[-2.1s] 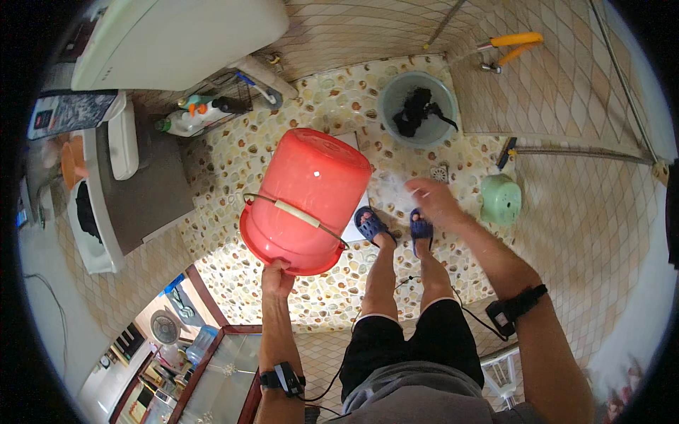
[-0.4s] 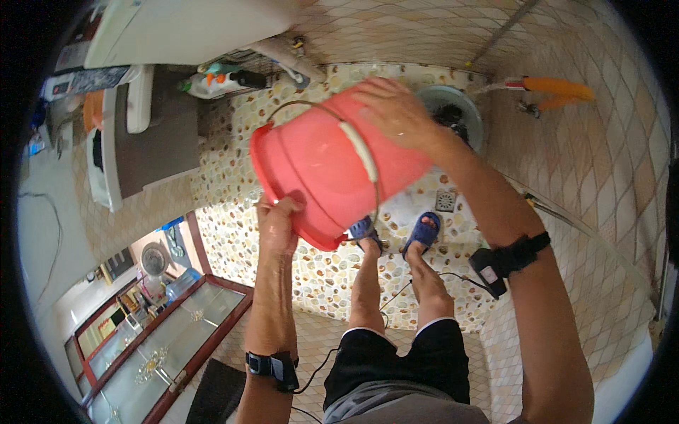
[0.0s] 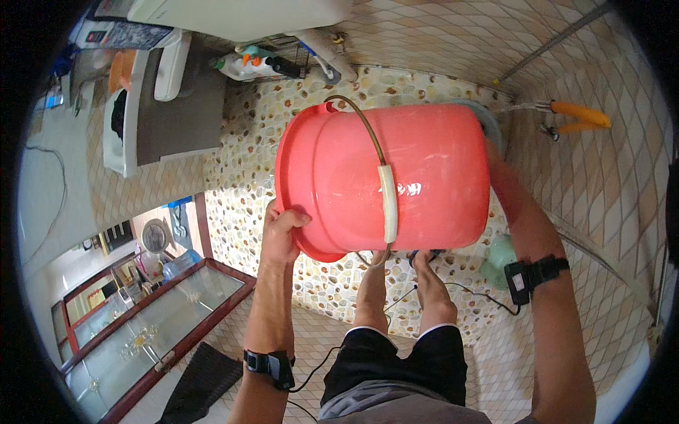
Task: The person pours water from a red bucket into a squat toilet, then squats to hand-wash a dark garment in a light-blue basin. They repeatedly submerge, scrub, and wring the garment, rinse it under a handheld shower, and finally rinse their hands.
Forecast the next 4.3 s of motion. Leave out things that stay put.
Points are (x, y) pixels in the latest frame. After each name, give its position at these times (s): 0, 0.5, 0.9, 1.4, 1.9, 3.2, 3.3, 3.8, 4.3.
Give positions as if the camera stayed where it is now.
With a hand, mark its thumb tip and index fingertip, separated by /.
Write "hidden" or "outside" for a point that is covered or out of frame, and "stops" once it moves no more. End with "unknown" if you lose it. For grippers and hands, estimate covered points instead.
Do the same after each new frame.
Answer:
red plastic bucket: (382, 178) (352, 145) (320, 201) (306, 233) (272, 211) (251, 140) stops
left hand: (306, 217)/(307, 201) (344, 216)/(348, 205) (303, 244)/(305, 239) (290, 264)/(289, 258) (259, 231)/(257, 231) (261, 165)/(253, 160) (264, 170)/(258, 164) (301, 229)/(299, 223) (351, 196)/(350, 188)
right hand: (471, 119)/(451, 125) (479, 123)/(463, 126) (527, 96)/(516, 96) (527, 99)/(516, 96) (505, 147)/(505, 143) (499, 219)/(507, 205) (516, 195)/(525, 180) (533, 133)/(542, 118) (512, 82)/(507, 91)

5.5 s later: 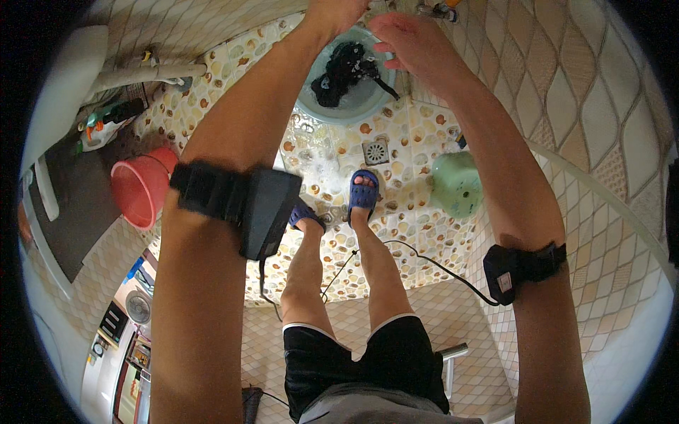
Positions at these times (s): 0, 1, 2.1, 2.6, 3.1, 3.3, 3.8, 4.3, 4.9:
left hand: outside (303, 236)/(307, 233) (295, 244)/(298, 241) (293, 253)/(295, 249) (278, 273)/(274, 263) (269, 286)/(267, 273) (263, 315)/(264, 304) (263, 339)/(269, 330) (217, 335)/(220, 327)
right hand: (373, 30)/(370, 29) (354, 168)/(353, 156) (350, 161)/(350, 151) (364, 165)/(366, 165) (397, 191)/(400, 189) (399, 203)/(402, 200) (344, 216)/(349, 214) (248, 253)/(254, 249) (176, 276)/(179, 273)

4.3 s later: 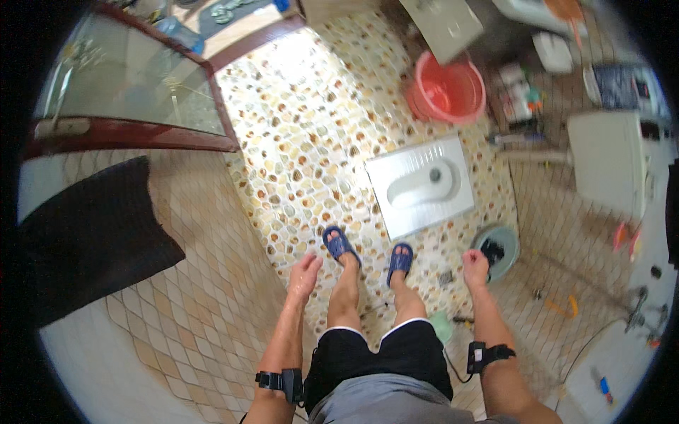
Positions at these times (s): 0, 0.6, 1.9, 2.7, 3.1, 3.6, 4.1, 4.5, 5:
left hand: (320, 260)/(316, 257) (300, 183)/(293, 178) (225, 42)/(229, 48) (221, 33)/(227, 40) (205, 28)/(215, 36) (206, 31)/(214, 40) (214, 4)/(224, 17) outside/(296, 6) outside
right hand: (465, 254)/(466, 257) (423, 155)/(425, 159) outside outside outside (351, 12)/(354, 14) (431, 186)/(430, 183) (419, 271)/(416, 270) (396, 285)/(386, 285)

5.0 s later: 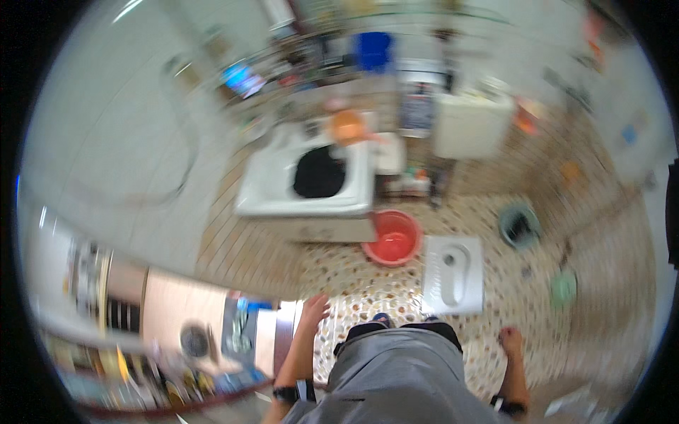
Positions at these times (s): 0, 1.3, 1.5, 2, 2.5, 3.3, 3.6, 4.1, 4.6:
left hand: (325, 296)/(325, 294) (339, 363)/(344, 362) (345, 381)/(350, 380) (358, 416)/(365, 416) (350, 414)/(358, 416) (320, 380)/(325, 381) (325, 352)/(330, 352) (310, 319)/(309, 318) (346, 414)/(350, 411)
right hand: (503, 329)/(500, 335) (522, 284)/(523, 286) (507, 284)/(506, 285) (504, 289)/(503, 292) (516, 301)/(517, 301) (505, 299)/(506, 297) (526, 301)/(524, 300) (513, 277)/(512, 276) (483, 271)/(481, 272)

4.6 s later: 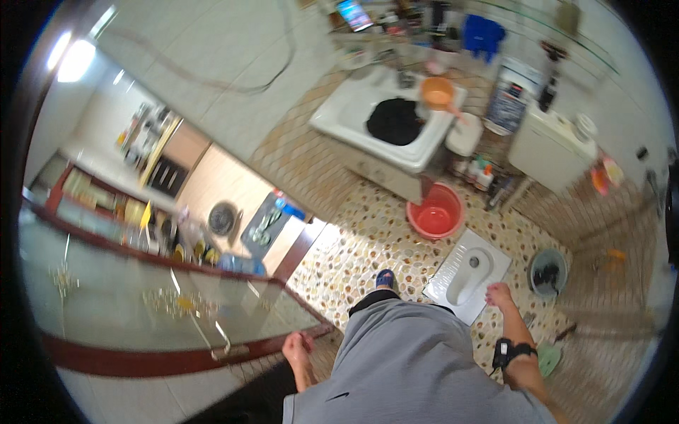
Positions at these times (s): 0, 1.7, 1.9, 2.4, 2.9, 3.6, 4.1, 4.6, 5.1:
left hand: (299, 331)/(304, 331) (533, 303)/(529, 302) (545, 297)/(542, 297) (553, 302)/(551, 302) (542, 291)/(540, 290) (537, 263)/(538, 268) (542, 262)/(534, 266) (543, 271)/(540, 262) (534, 261)/(536, 266)
right hand: (488, 289)/(487, 289) (561, 352)/(557, 352) (569, 339)/(567, 339) (569, 314)/(568, 310) (553, 295)/(554, 292) (546, 272)/(544, 269) (551, 268)/(552, 271) (542, 274)/(548, 267) (545, 269)/(547, 264)

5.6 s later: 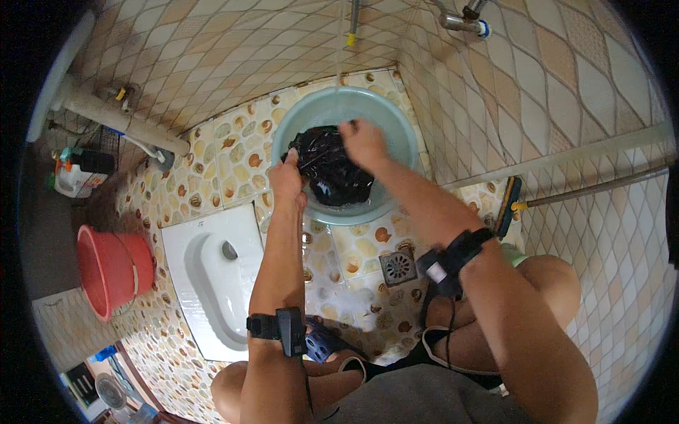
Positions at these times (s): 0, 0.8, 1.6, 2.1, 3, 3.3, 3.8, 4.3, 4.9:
dark garment: (331, 165) (340, 174) (336, 156) (340, 155) (319, 178) (336, 164) (344, 165) (308, 179) (347, 153)
left hand: (294, 150)/(297, 150) (305, 154)/(321, 154) (258, 138)/(262, 134) (291, 137)/(285, 142) (295, 151)/(312, 145) (299, 154)/(309, 153) (331, 167)/(320, 158) (301, 150)/(315, 145) (325, 172)/(318, 173)
right hand: (341, 124)/(351, 129) (332, 150)/(335, 139) (401, 85)/(398, 82) (375, 100)/(370, 90) (299, 190)/(308, 179) (341, 130)/(349, 122) (357, 177)/(345, 144) (306, 188)/(305, 169) (361, 146)/(369, 140)

